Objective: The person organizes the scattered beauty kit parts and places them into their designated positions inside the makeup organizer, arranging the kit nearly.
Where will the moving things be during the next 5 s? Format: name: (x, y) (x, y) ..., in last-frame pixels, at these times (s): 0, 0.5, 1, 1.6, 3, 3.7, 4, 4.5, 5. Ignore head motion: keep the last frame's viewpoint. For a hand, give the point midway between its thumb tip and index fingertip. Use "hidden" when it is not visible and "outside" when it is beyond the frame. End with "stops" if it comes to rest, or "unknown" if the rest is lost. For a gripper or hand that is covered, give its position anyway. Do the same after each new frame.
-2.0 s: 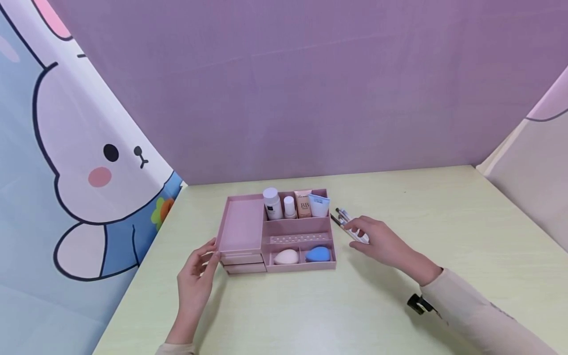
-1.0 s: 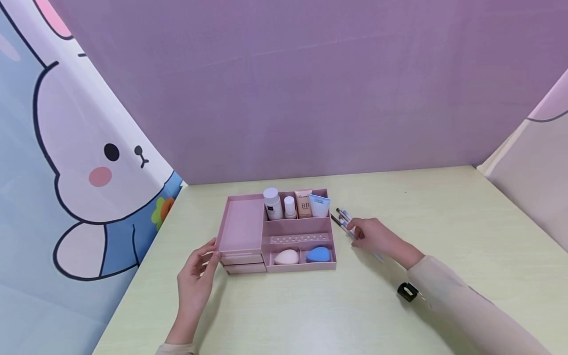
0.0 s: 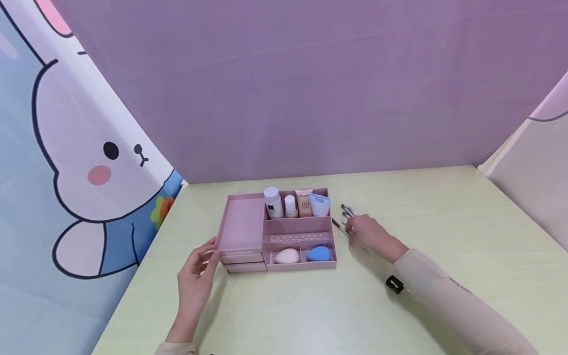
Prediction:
cream makeup brush with narrow dark tip: (353, 240) (354, 240) (354, 243) (352, 235) (318, 225) (282, 226) (267, 225) (250, 218) (238, 215)
right hand: (349, 238) (351, 240) (351, 243) (351, 237) (316, 229) (279, 229) (265, 226) (248, 221) (235, 216)

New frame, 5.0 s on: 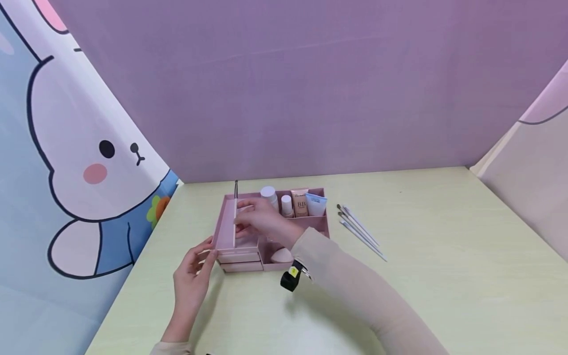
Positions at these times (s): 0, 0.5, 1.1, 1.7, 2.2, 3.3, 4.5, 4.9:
right hand: (232, 215) (230, 223) (229, 223) (230, 220) (247, 218) (290, 225) (340, 223) (350, 225)

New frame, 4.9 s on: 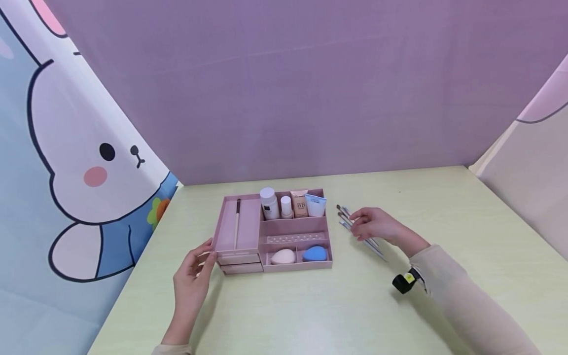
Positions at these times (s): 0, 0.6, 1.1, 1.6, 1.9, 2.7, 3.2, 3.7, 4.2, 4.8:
white makeup brush with pale tip: (362, 240) (362, 240) (360, 241) (359, 241) (358, 242) (357, 245) (351, 246) (339, 245) (326, 243) (306, 240)
right hand: (350, 225) (355, 231) (353, 237) (351, 239) (350, 239) (347, 237) (341, 237) (332, 235) (320, 233) (301, 228)

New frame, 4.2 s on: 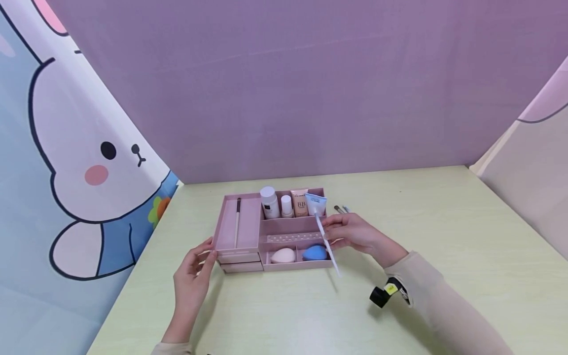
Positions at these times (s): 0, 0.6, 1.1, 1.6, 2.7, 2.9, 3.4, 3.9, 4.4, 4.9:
white makeup brush with pale tip: (327, 243) (306, 239) (288, 239) (276, 235) (251, 221) (250, 219) (249, 215) (245, 218) (241, 223) (241, 223)
right hand: (320, 232) (302, 228) (284, 226) (272, 224) (251, 210) stops

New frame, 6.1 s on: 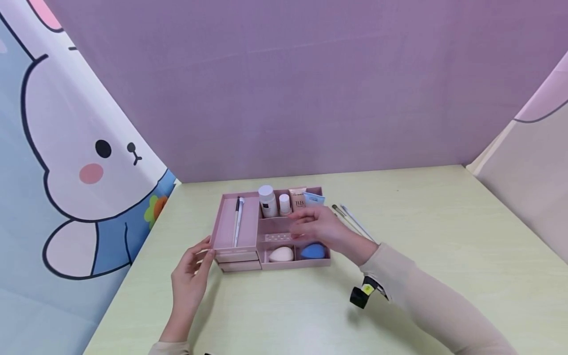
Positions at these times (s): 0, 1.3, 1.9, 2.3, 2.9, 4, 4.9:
right hand: (289, 225) (337, 238) (348, 232) (351, 229) (350, 231) (347, 238) (342, 235)

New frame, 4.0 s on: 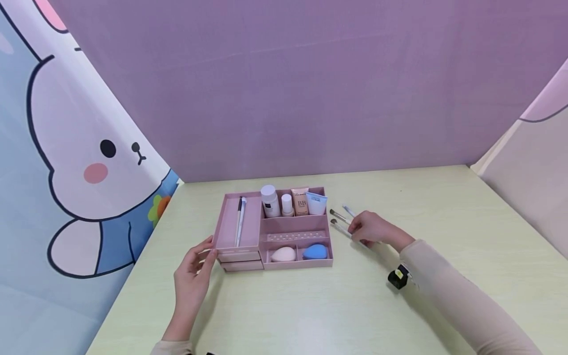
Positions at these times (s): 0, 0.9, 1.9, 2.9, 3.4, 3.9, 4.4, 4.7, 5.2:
cream makeup brush with angled brown head: (355, 240) (348, 235) (333, 231) (297, 229) (279, 232) (263, 233) (254, 223) (253, 216) (250, 210)
right hand: (350, 238) (344, 235) (331, 224) (296, 222) (277, 224) (260, 226) (252, 215) (250, 209) (248, 203)

